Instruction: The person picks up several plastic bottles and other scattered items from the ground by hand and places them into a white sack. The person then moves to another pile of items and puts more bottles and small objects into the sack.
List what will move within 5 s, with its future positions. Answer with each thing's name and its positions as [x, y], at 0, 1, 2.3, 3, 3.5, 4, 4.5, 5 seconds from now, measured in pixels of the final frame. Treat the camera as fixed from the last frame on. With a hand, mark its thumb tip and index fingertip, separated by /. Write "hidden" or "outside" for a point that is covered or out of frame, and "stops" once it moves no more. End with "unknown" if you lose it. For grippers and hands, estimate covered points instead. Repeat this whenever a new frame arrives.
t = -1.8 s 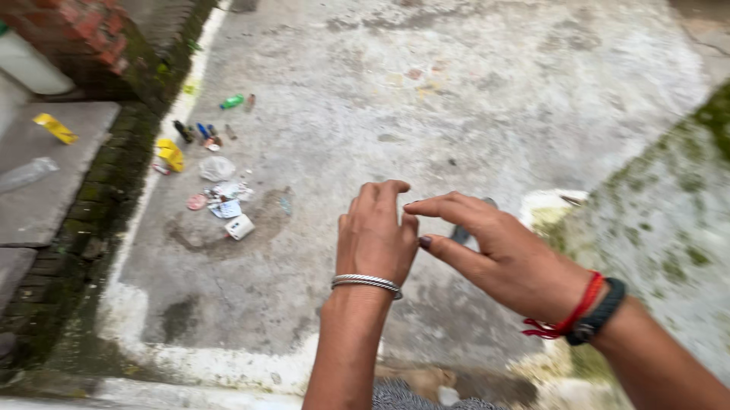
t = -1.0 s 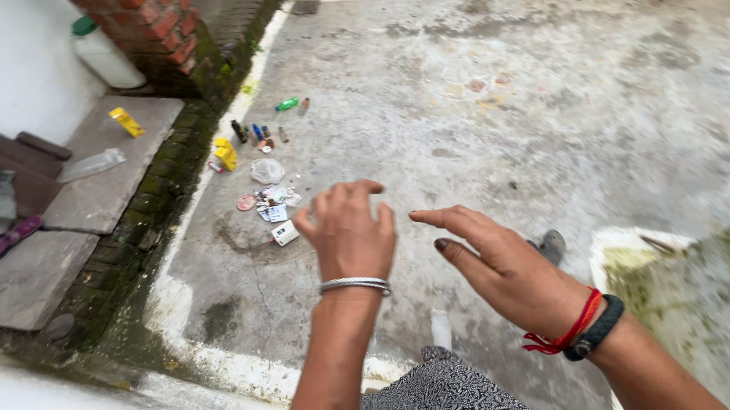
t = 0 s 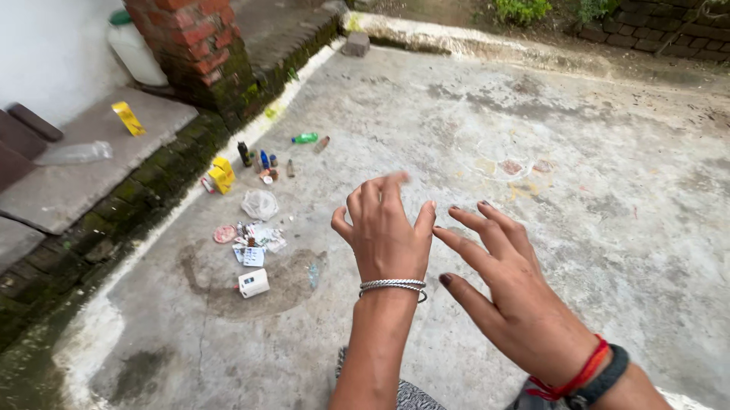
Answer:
left hand: [434, 210]/[403, 180] [267, 119]/[233, 95] [231, 56]/[225, 53] [215, 37]/[214, 38] [234, 10]/[232, 9] [246, 15]/[245, 16] [279, 58]/[278, 58] [301, 131]/[299, 129]
right hand: [445, 287]/[435, 230] [310, 111]/[292, 101] [275, 13]/[264, 14] [251, 1]/[241, 2] outside outside [298, 43]/[294, 46] [321, 131]/[322, 134]

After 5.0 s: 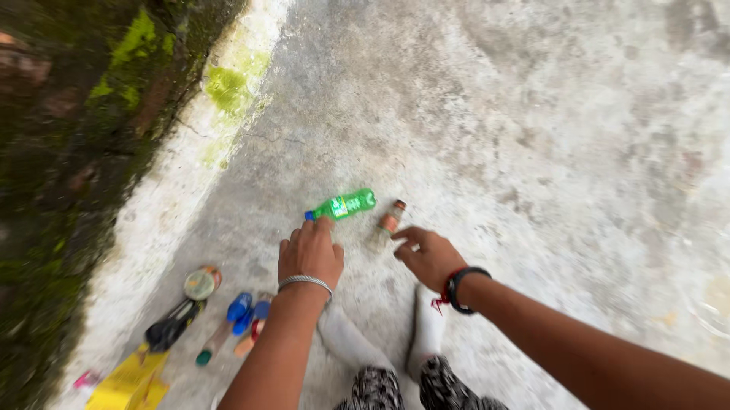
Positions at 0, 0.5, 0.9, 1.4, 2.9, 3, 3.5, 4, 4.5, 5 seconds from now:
green plastic bottle with blue cap: [343, 206] [343, 206] [342, 191] [381, 191] [343, 133] [355, 135] [439, 29] hidden hidden hidden
small clear bottle with orange label: [388, 224] [388, 224] [393, 213] hidden hidden hidden [510, 65] hidden hidden hidden
left hand: [333, 240]/[323, 218] [319, 224]/[316, 200] [332, 229]/[318, 220] [386, 230]/[373, 230] [328, 163]/[328, 173] [340, 169]/[343, 179] [439, 102]/[439, 125] unknown
right hand: [398, 249]/[396, 233] [387, 227]/[417, 213] [379, 224]/[417, 219] [386, 222]/[383, 219] [331, 178]/[329, 179] [349, 181]/[345, 190] [485, 105]/[457, 113] unknown

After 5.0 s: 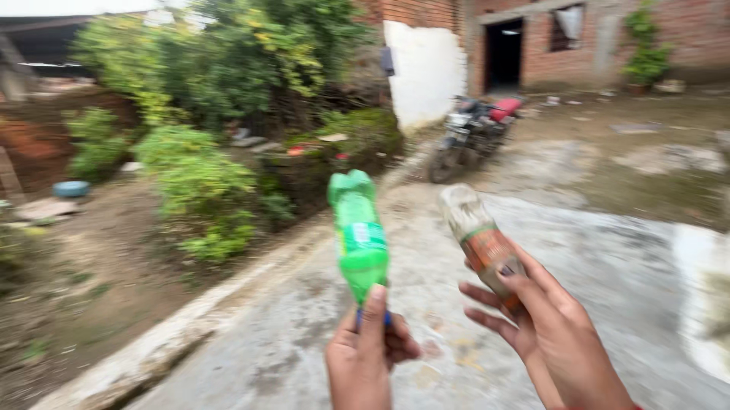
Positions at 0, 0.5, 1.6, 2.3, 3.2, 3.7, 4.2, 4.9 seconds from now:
green plastic bottle with blue cap: [360, 233] [648, 160] outside hidden hidden hidden hidden hidden
small clear bottle with orange label: [484, 245] outside outside hidden hidden hidden hidden hidden
left hand: [375, 292]/[396, 307] [658, 202]/[656, 221] outside unknown
right hand: [512, 273]/[500, 245] outside outside unknown

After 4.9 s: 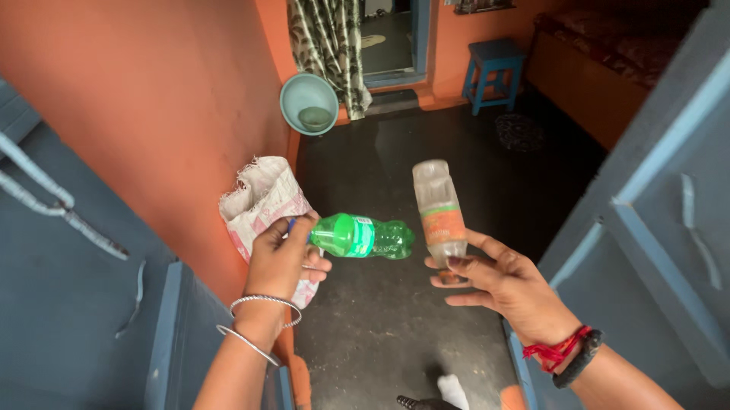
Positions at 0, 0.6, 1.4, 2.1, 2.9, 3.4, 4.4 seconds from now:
green plastic bottle with blue cap: [359, 237] [319, 98] [229, 83] [210, 140] [255, 199] hidden hidden
small clear bottle with orange label: [441, 221] [382, 109] [253, 81] [224, 137] [283, 206] hidden hidden
left hand: [309, 217]/[320, 226] [300, 94]/[289, 110] [222, 89]/[217, 98] [225, 141]/[217, 145] [271, 193]/[261, 201] [228, 165]/[226, 166] [209, 192]/[206, 194]
right hand: [459, 256]/[446, 233] [401, 131]/[398, 110] [272, 91]/[268, 90] [232, 141]/[231, 159] [269, 189]/[272, 200] [235, 153]/[236, 167] [221, 161]/[215, 176]

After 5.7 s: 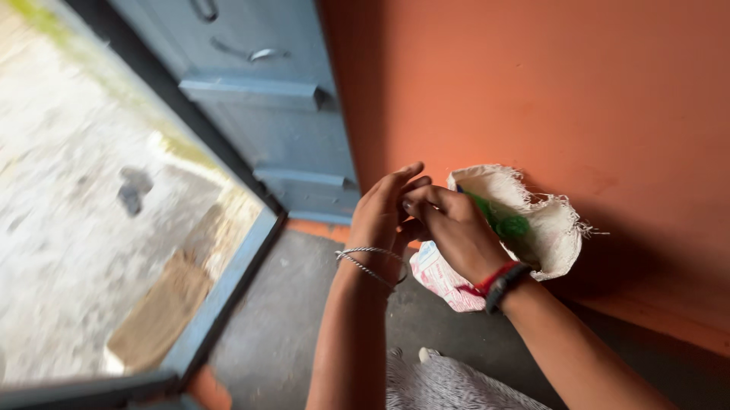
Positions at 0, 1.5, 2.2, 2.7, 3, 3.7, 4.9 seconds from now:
pale green plastic strainer basket: outside outside outside outside outside outside [564, 343]
left hand: [405, 171]/[419, 175] outside outside outside outside outside [542, 400]/[544, 394]
right hand: [416, 204]/[400, 213] outside outside outside outside outside outside

